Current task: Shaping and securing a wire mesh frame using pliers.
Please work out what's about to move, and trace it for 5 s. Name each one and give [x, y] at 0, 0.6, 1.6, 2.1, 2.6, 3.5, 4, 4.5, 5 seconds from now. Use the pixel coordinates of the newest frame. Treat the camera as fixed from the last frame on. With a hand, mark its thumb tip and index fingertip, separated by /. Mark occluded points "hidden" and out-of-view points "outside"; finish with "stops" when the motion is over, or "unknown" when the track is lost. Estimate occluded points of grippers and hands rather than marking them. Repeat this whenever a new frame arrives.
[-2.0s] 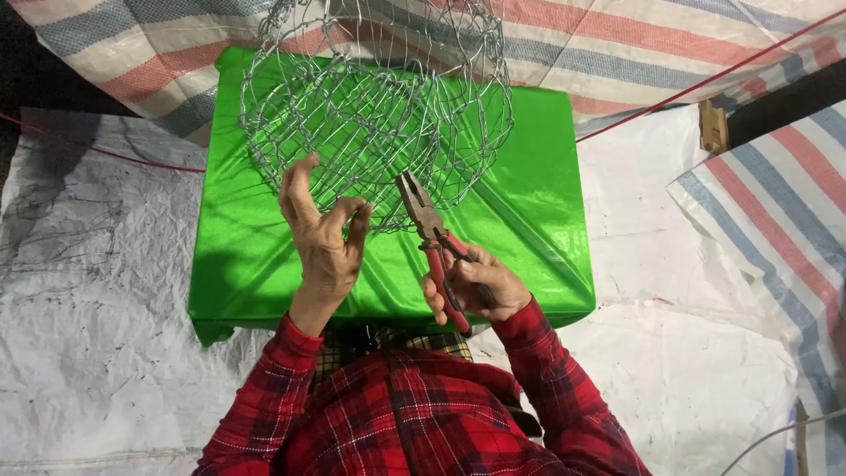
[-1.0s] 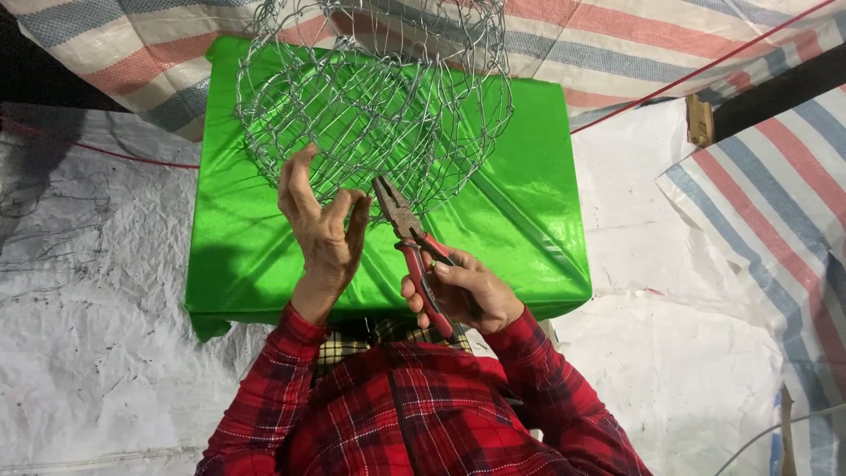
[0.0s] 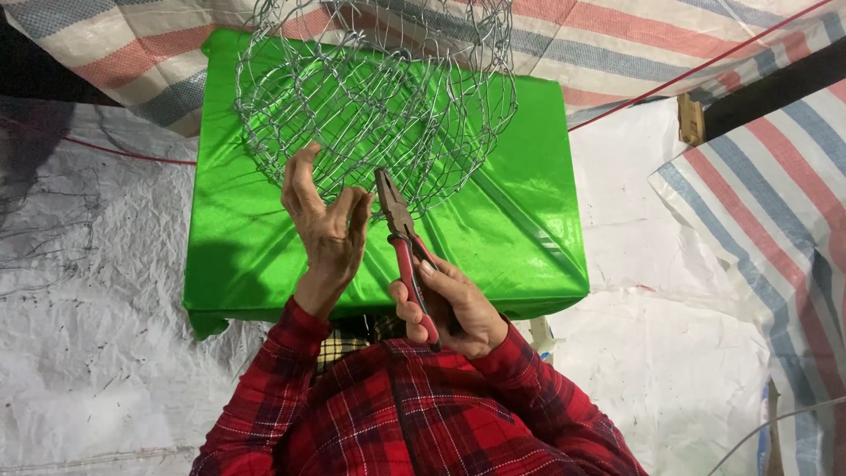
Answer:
red-handled pliers: [403, 238] [410, 240] [407, 255] [398, 246] [397, 244] [402, 243] [397, 245] [404, 256] [388, 248]
left hand: [374, 187]/[362, 200] [373, 188]/[361, 198] [349, 209]/[351, 196] [353, 200]/[356, 194] [357, 199]/[358, 198] [356, 208]/[353, 204] [351, 203]/[352, 205] stops
right hand: [424, 262]/[409, 259] [434, 260]/[419, 262] [435, 271]/[419, 272] [425, 258]/[413, 265] [424, 257]/[415, 264] [424, 255]/[406, 249] [418, 260]/[407, 260] [429, 268]/[420, 276] [411, 259]/[402, 268]

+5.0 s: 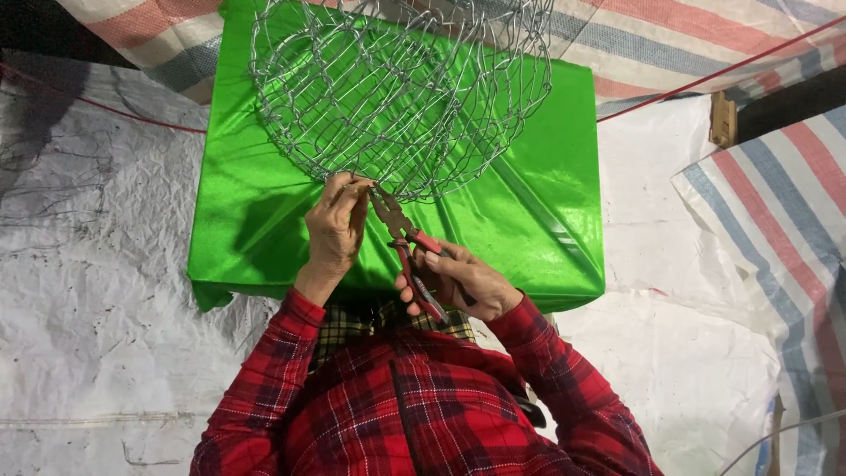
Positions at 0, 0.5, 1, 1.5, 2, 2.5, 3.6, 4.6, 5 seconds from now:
red-handled pliers: [406, 238] [406, 236] [407, 239] [428, 255] [418, 229] [448, 245] [563, 189] [607, 38] [627, 72]
wire mesh basket frame: [400, 75] [411, 75] [413, 78] [410, 68] [415, 71] [424, 58] stops
left hand: [368, 187]/[373, 183] [376, 190]/[375, 175] [375, 190]/[376, 177] [360, 198]/[359, 181] [367, 173]/[364, 167] [366, 174]/[363, 158] [401, 142]/[376, 108] [349, 56]/[339, 57] [266, 1]/outside
right hand: [429, 250]/[418, 259] [426, 255]/[419, 260] [424, 262]/[418, 262] [452, 277]/[440, 282] [448, 252]/[433, 258] [476, 271]/[465, 275] [558, 214]/[551, 211] [584, 73]/[584, 62] [599, 125]/[600, 94]

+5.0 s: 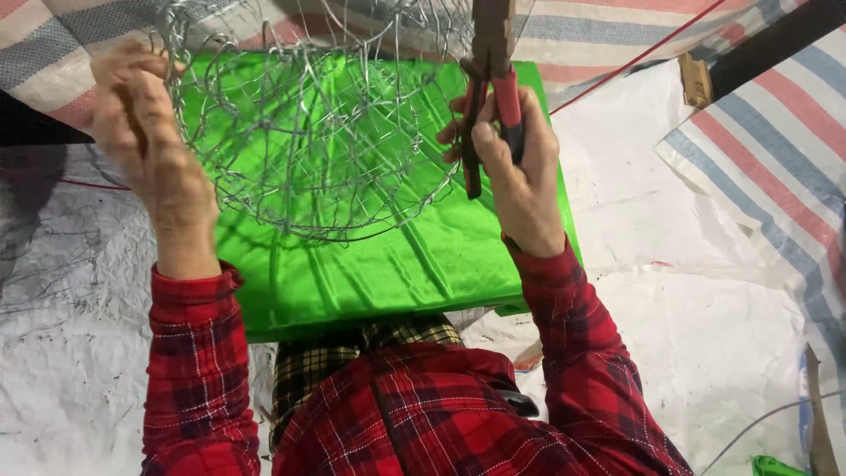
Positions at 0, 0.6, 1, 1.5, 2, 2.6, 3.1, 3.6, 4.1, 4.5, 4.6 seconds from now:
red-handled pliers: [492, 73] [439, 149] [455, 230] [407, 288] [399, 276] [398, 269] [399, 268] [400, 267] [411, 282] [464, 245] [463, 244]
wire mesh basket frame: [317, 95] [326, 113] [324, 113] [320, 116] [326, 112] [330, 110] [333, 109] [333, 107] [328, 100] [335, 95] [335, 95]
left hand: [138, 87]/[166, 73] [132, 40]/[173, 32] [253, 170]/[238, 150] [343, 165]/[307, 126] [365, 174]/[340, 175] [375, 166]/[346, 185] [379, 166]/[351, 185] [384, 168]/[353, 187] [375, 167]/[347, 183] [385, 176]/[361, 169] [418, 159]/[404, 151]
right hand: [478, 128]/[479, 96] [431, 205]/[433, 181] [477, 276]/[452, 229] [437, 319]/[417, 304] [421, 311]/[408, 299] [416, 301]/[396, 281] [414, 295]/[393, 280] [417, 297]/[397, 277] [428, 312]/[405, 294] [481, 280]/[467, 276] [482, 277]/[463, 273]

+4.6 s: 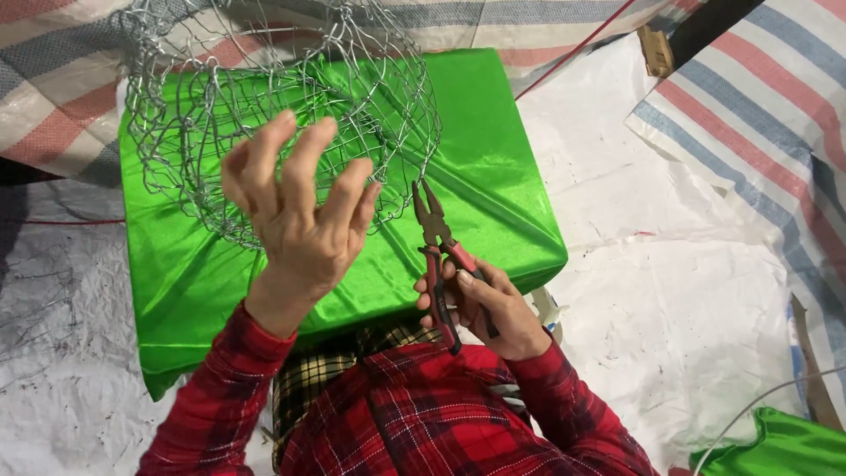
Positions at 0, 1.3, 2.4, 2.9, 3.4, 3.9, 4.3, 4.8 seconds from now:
red-handled pliers: [439, 243] [427, 235] [432, 209] [430, 202] [431, 201] [438, 187] [435, 176] [441, 167]
wire mesh basket frame: [280, 106] [276, 99] [267, 91] [267, 89] [268, 88] [267, 86] [264, 88] [260, 91]
left hand: [378, 164]/[363, 157] [385, 137]/[382, 153] [383, 114]/[384, 104] [383, 117]/[386, 106] [393, 118]/[391, 107] [398, 92]/[398, 78] [396, 98]/[392, 81] [395, 99]/[392, 81]
right hand: [461, 275]/[442, 273] [444, 264]/[422, 249] [439, 239]/[427, 218] [440, 237]/[426, 211] [432, 232]/[425, 218] [448, 218]/[433, 195] [446, 203]/[430, 183] [457, 190]/[439, 180]

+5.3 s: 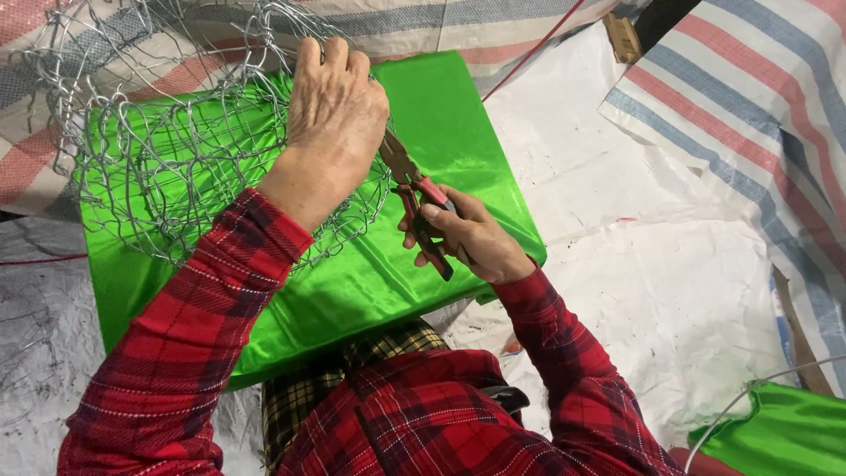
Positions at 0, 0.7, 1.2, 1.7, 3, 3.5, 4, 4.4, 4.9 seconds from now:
red-handled pliers: [411, 184] [410, 190] [410, 191] [408, 189] [407, 203] [427, 202] [413, 197] [415, 193] [420, 192]
left hand: [362, 114]/[354, 97] [362, 108]/[354, 95] [364, 106]/[355, 94] [362, 110]/[354, 98] [355, 131]/[352, 115] [357, 120]/[350, 113] [353, 111]/[351, 102] stops
right hand: [429, 209]/[408, 195] [426, 217]/[406, 199] [421, 218]/[407, 204] [415, 217]/[409, 205] [411, 232]/[404, 212] [438, 232]/[423, 208] [424, 224]/[409, 201] [427, 220]/[411, 201] [434, 218]/[420, 205]

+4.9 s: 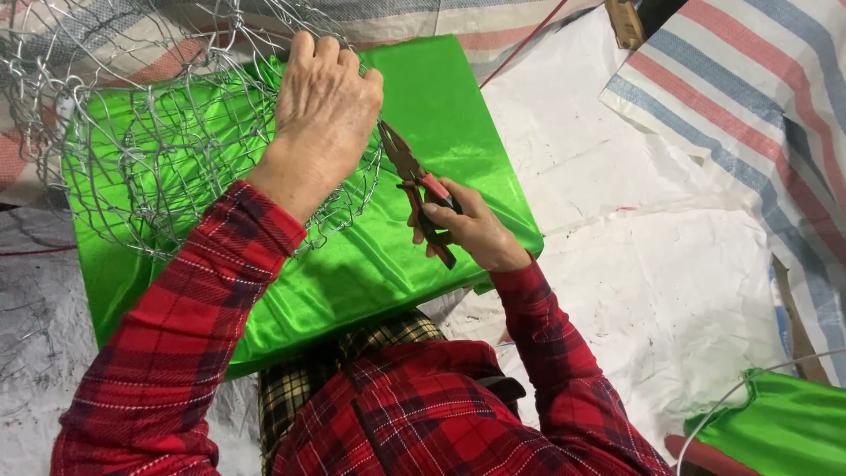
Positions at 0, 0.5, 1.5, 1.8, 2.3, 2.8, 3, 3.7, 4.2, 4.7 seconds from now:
red-handled pliers: [415, 181] [426, 215] [402, 252] [393, 234] [379, 215] [363, 218] [360, 217] [366, 226] [365, 231] [339, 245]
wire mesh basket frame: [198, 108] [206, 118] [205, 148] [201, 141] [208, 136] [205, 131] [206, 132] [210, 130] [215, 132] [208, 137]
left hand: [346, 106]/[347, 92] [264, 138]/[257, 157] [270, 214]/[246, 200] [265, 211]/[240, 199] [273, 224]/[244, 197] [267, 214]/[244, 196] [265, 211]/[245, 194] [265, 211]/[245, 195] [266, 212]/[248, 195] [259, 215]/[246, 181]
right hand: [429, 208]/[415, 195] [445, 247]/[426, 235] [436, 277]/[425, 270] [436, 257]/[415, 251] [421, 220]/[408, 233] [392, 247]/[388, 243] [392, 247]/[386, 242] [394, 251]/[389, 249] [394, 257]/[385, 256] [376, 272]/[362, 269]

